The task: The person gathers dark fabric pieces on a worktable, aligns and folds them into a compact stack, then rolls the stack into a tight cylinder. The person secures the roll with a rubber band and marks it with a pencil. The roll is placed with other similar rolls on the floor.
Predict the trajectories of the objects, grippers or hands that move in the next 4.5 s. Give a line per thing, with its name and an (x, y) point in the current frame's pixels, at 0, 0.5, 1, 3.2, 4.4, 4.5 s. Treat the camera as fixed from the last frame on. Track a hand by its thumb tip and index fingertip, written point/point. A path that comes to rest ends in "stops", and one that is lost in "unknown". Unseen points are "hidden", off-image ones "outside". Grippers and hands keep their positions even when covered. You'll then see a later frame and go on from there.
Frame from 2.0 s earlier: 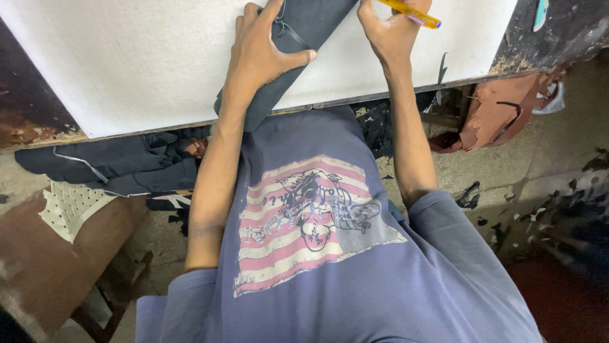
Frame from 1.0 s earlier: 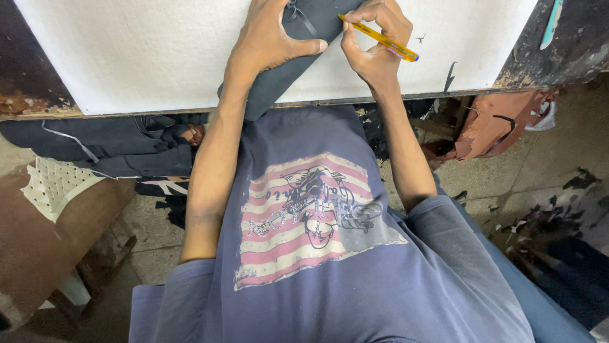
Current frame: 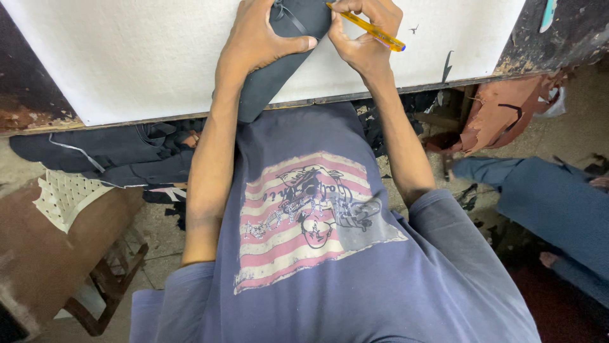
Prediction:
dark fabric roll: (287, 30) (288, 29) (288, 28) hidden (245, 246) (257, 247)
yellow pen: (367, 27) (375, 35) (380, 23) (355, 41) (337, 39) (339, 39)
right hand: (335, 11)/(340, 11) (344, 13)/(349, 15) (349, 5)/(363, 2) (336, 30)/(332, 51) (332, 42)/(348, 45) (330, 41)/(346, 43)

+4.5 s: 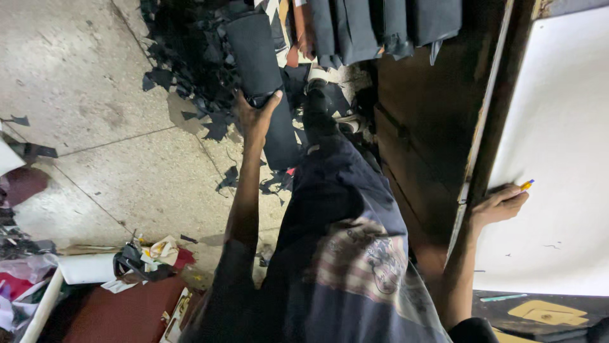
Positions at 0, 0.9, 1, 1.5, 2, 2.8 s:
dark fabric roll: (263, 91) (273, 23) (271, 27) (273, 37) (278, 48) (283, 47)
yellow pen: (519, 190) (530, 211) (531, 210) (545, 202) (556, 203) (535, 218)
left hand: (280, 91)/(241, 81) (295, 32)/(248, 16) (295, 36)/(247, 24) (295, 47)/(253, 37) (294, 51)/(257, 49) (292, 50)/(268, 36)
right hand: (523, 185)/(509, 189) (534, 208)/(525, 212) (534, 206)/(526, 210) (548, 200)/(540, 206) (559, 202)/(549, 211) (539, 215)/(537, 219)

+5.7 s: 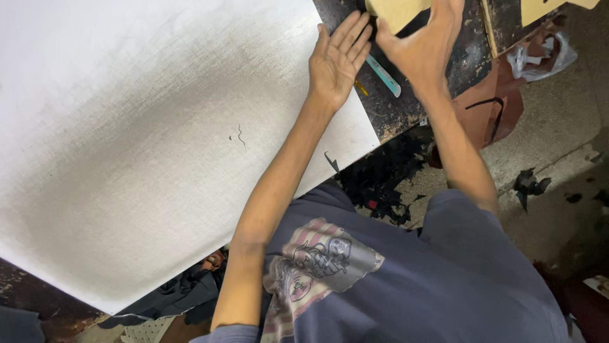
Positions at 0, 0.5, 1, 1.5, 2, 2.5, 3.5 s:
tan card template with hole: hidden (320, 42) (278, 103) (222, 181) (167, 268) outside hidden
bunch of small brown rubber bands: hidden (325, 52) (309, 47) (294, 62) (280, 66) (274, 114) (226, 230)
left hand: (320, 30)/(356, 18) (304, 25)/(325, 12) (294, 14)/outside (266, 30)/(293, 8) (250, 40)/(274, 12) (221, 95)/(279, 53) (182, 239)/(205, 206)

